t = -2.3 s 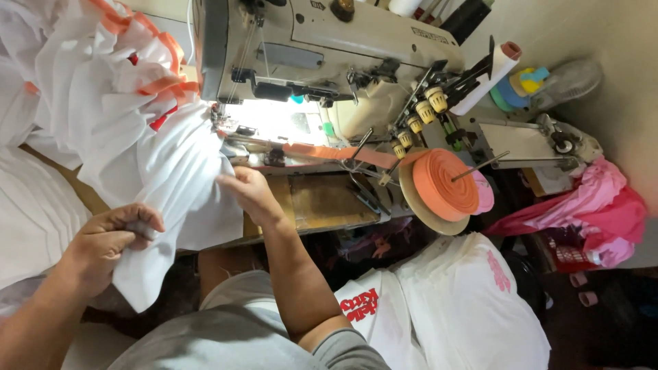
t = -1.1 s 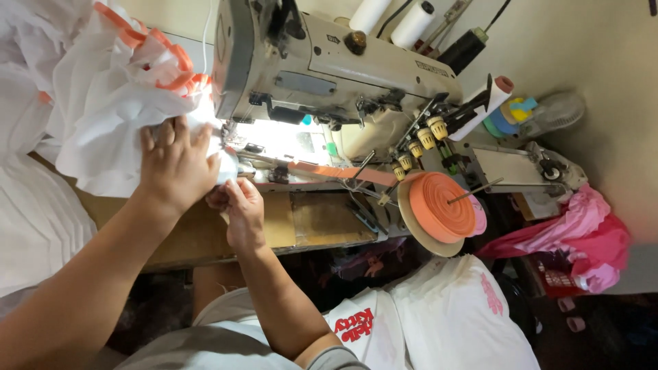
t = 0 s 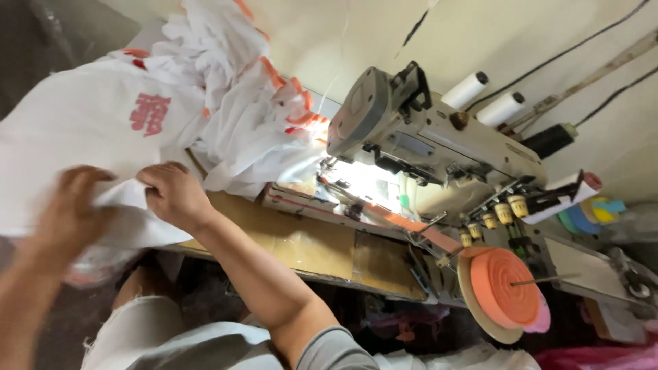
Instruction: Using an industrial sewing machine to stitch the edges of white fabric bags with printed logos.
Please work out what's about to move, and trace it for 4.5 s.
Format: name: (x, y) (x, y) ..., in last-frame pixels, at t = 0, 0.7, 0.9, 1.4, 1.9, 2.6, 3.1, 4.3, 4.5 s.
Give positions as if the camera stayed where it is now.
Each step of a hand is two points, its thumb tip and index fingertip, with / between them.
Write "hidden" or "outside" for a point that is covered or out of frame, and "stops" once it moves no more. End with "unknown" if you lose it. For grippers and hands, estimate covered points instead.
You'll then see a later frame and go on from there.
white fabric bag with red logo: (93, 154) (224, 198) (235, 193) (244, 201) (253, 222) (293, 214) (270, 198) (277, 197) (279, 194)
left hand: (104, 208)/(104, 179) (304, 206)/(319, 186) (315, 199)/(325, 177) (316, 188)/(319, 184) (308, 202)/(321, 195) (254, 247)/(268, 240) (298, 199)/(312, 175) (308, 200)/(318, 189) (308, 191)/(319, 179)
right hand: (154, 195)/(150, 191) (313, 197)/(300, 199) (299, 214)/(297, 214) (309, 207)/(310, 206) (302, 214)/(296, 211) (323, 218)/(325, 230) (312, 207)/(310, 207) (303, 216)/(300, 207) (311, 207)/(310, 212)

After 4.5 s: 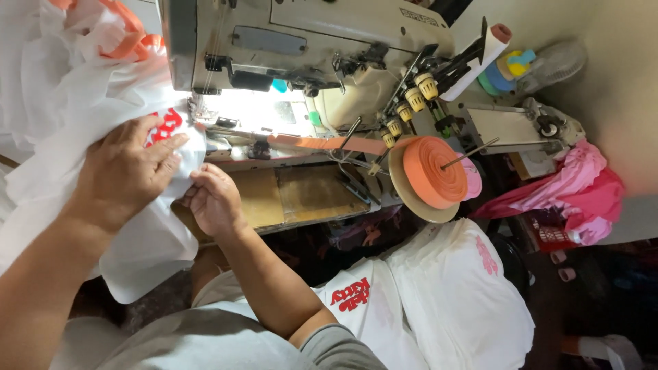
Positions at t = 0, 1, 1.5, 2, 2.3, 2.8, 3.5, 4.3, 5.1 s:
white fabric bag with red logo: (118, 175) (143, 175) (115, 161) (150, 187) (173, 176) (158, 140) (116, 98) (96, 46) (109, 72)
bunch of orange-trimmed white bags: (57, 57) (57, 57) (57, 57) (57, 57) (57, 57) (57, 57) (57, 57) outside outside
left hand: (172, 154)/(182, 134) (167, 110)/(164, 83) (190, 158)/(196, 128) (156, 125)/(135, 89) (151, 222)/(154, 211) (113, 102)/(100, 63) (169, 118)/(143, 86) outside outside
right hand: (193, 170)/(193, 177) (176, 186)/(169, 192) (177, 191)/(173, 193) (193, 170)/(215, 187) (204, 162)/(218, 174) (170, 180)/(173, 165) (194, 169)/(190, 178) (173, 196)/(179, 206) (16, 221)/outside

